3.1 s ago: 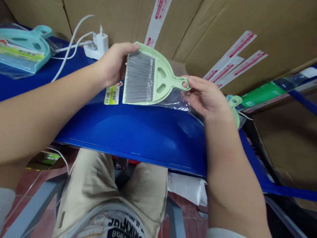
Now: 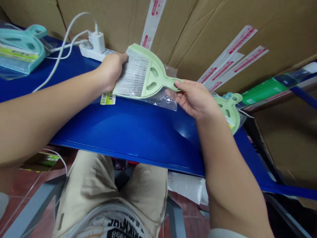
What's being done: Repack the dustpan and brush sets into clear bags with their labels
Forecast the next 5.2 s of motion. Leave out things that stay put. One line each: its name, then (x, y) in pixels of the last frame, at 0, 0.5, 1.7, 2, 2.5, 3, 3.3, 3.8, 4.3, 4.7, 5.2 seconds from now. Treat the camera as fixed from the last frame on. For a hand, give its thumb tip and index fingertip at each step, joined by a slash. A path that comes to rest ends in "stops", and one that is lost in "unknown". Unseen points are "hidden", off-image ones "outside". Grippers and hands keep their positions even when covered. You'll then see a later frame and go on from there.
green dustpan and brush set: (145, 75) (161, 72) (172, 68) (168, 76) (169, 79) (160, 97) stops
clear plastic bag: (159, 91) (167, 80) (160, 70) (157, 76) (160, 78) (154, 97) (151, 98) stops
left hand: (129, 56)/(133, 56) (135, 71)/(142, 62) (134, 60)/(130, 61) (138, 63)/(138, 66) (139, 67)/(135, 67) (133, 92)/(135, 77) (133, 79)/(136, 68) (131, 91)/(134, 90) (130, 91)/(132, 91) (132, 92)/(135, 89) (132, 92)/(135, 89)
right hand: (168, 83)/(167, 83) (183, 79)/(182, 79) (196, 77)/(199, 74) (191, 75)/(193, 74) (190, 78)/(191, 77) (180, 96)/(180, 91) (187, 92)/(185, 91) (166, 84)/(165, 90) (114, 214)/(113, 206) (120, 168)/(122, 158) (121, 169)/(121, 161)

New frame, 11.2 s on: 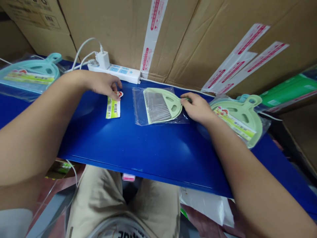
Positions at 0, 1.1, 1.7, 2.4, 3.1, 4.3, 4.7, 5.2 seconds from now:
yellow-green paper label: (114, 106) (135, 103) (138, 103) (144, 103) (144, 99) (155, 105) (155, 101) (156, 100)
left hand: (119, 100)/(121, 91) (140, 95)/(139, 91) (139, 102)/(142, 100) (145, 100)/(146, 95) (144, 100)/(150, 92) (147, 106)/(148, 86) (148, 98)/(145, 85) (143, 95)/(144, 84)

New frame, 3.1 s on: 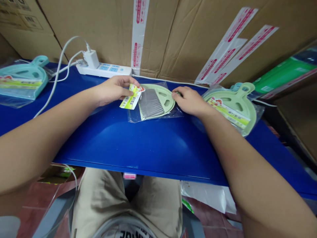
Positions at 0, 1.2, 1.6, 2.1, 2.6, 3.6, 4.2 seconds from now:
yellow-green paper label: (132, 97) (144, 101) (145, 98) (145, 96) (150, 99) (154, 102) (153, 102)
left hand: (135, 97)/(141, 89) (140, 104)/(139, 83) (140, 95)/(136, 82) (135, 93)/(134, 81) (143, 96)/(140, 85) (147, 102)/(143, 81) (138, 99)/(141, 80)
right hand: (170, 94)/(166, 97) (169, 94)/(166, 97) (169, 95)/(166, 97) (170, 95)/(166, 97) (170, 95)/(166, 98) (170, 94)/(166, 97) (177, 91)/(173, 94)

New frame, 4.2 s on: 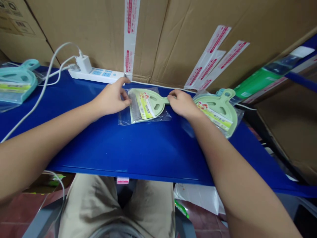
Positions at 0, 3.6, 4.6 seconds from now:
green dustpan and brush set: (148, 104) (214, 117) (214, 117)
clear plastic bag: (144, 106) (213, 123) (213, 123)
yellow-green paper label: (145, 106) (211, 128) (211, 128)
light blue dustpan and brush set: (14, 83) hidden (130, 106)
clear plastic bag: (12, 89) hidden (123, 109)
yellow-green paper label: (12, 87) hidden (123, 106)
right hand: (167, 96)/(164, 98) (141, 103)/(139, 102) (154, 92)/(152, 91)

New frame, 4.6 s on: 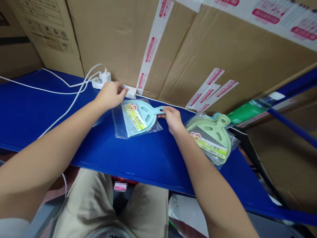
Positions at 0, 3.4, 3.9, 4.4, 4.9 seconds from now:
light blue dustpan and brush set: (140, 117) (130, 108) stops
clear plastic bag: (134, 119) (162, 115) stops
yellow-green paper label: (134, 116) (123, 109) stops
left hand: (124, 91)/(124, 93) (123, 100)/(117, 94) (122, 100)/(116, 94) (121, 100)/(116, 95) (133, 105)/(122, 96)

